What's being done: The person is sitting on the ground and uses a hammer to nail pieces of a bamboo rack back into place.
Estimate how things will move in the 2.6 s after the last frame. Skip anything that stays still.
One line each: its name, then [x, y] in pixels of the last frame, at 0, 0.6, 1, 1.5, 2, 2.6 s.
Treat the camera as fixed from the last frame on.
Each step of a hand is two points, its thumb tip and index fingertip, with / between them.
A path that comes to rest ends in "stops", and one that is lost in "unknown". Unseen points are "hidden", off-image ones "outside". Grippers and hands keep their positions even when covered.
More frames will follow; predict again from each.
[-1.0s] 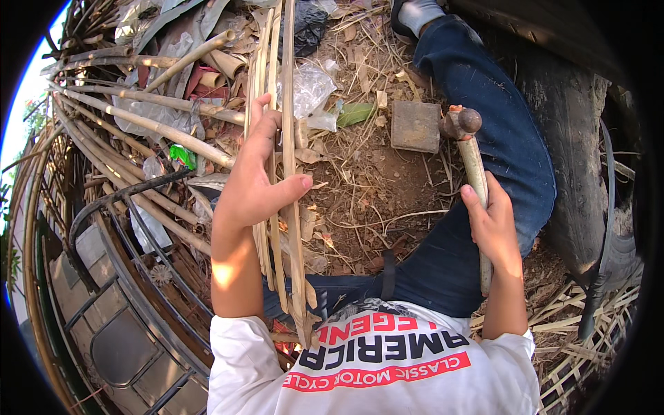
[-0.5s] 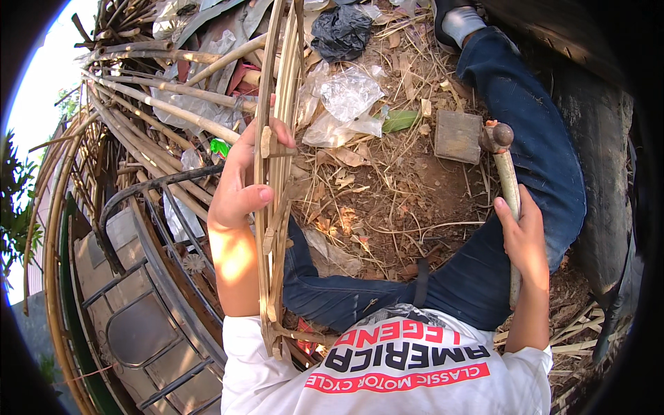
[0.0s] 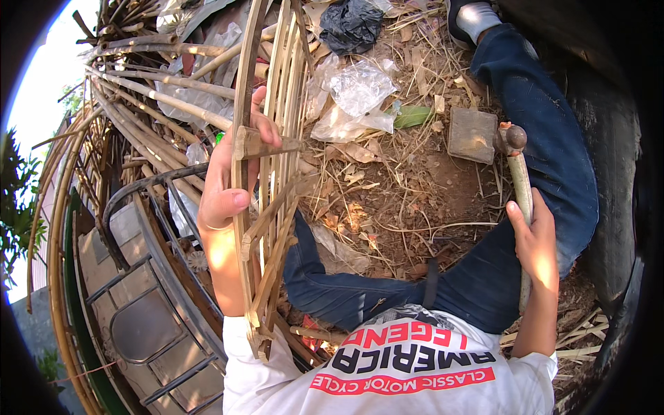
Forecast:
bamboo slat rack: [268, 176] [243, 178] [231, 178] [229, 166] [229, 161] [245, 156]
hammer with pale handle: [522, 197] [521, 193] [522, 193] [514, 194] [338, 129] [330, 123]
left hand: [246, 194]/[267, 101] [198, 223]/[248, 135] [189, 218]/[240, 129] [196, 218]/[232, 130] [210, 208]/[253, 114] [232, 179]/[273, 87]
right hand: [510, 200]/[518, 206] [510, 203]/[517, 206] [513, 203]/[522, 190] [497, 210]/[512, 187] [310, 165]/[322, 130] [300, 156]/[307, 110]

